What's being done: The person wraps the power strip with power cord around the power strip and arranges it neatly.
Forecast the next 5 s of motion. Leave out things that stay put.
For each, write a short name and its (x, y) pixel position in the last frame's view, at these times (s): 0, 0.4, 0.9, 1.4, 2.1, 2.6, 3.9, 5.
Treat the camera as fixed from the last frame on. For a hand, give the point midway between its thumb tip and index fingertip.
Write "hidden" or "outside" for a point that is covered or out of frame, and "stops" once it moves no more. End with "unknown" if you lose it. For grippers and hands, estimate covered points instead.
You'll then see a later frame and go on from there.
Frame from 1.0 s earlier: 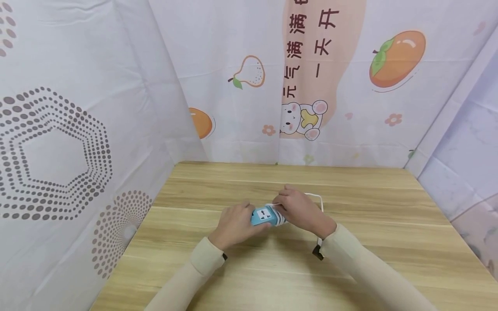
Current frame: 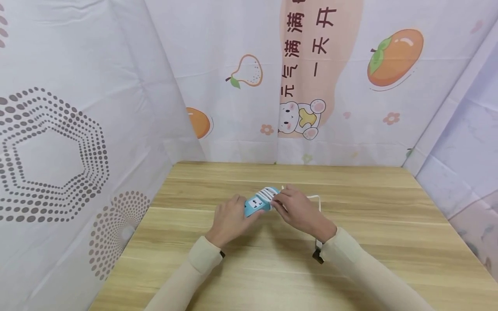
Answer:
blue power strip with white cord: (259, 202) (260, 199) (260, 196) (258, 193) (258, 198) (264, 207) (271, 242) (263, 213)
left hand: (252, 213) (252, 209) (252, 207) (253, 203) (253, 203) (257, 211) (263, 247) (256, 221)
right hand: (271, 206) (271, 206) (272, 207) (273, 209) (272, 211) (272, 213) (271, 216) (272, 210)

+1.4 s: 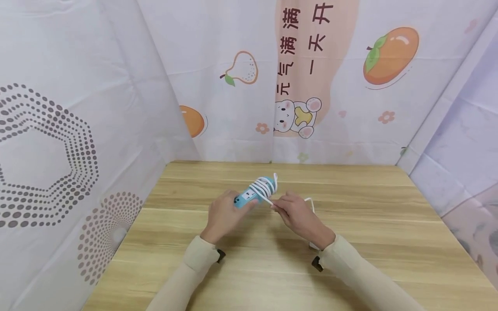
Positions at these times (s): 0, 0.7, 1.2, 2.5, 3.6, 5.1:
blue power strip with white cord: (254, 193) (254, 198) (260, 208) (267, 242) (259, 213) (253, 196)
left hand: (248, 203) (249, 204) (253, 211) (259, 248) (252, 221) (248, 201)

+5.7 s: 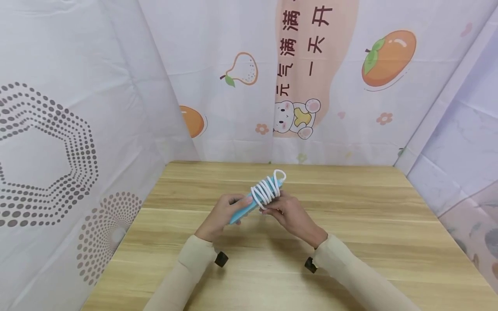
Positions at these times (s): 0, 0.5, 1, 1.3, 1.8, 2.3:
blue power strip with white cord: (256, 200) (262, 217) (267, 239) (268, 236) (266, 226) hidden
left hand: (251, 204) (256, 221) (261, 243) (266, 236) (264, 230) unknown
right hand: (260, 213) (270, 214) (267, 224) (262, 225) (258, 221) unknown

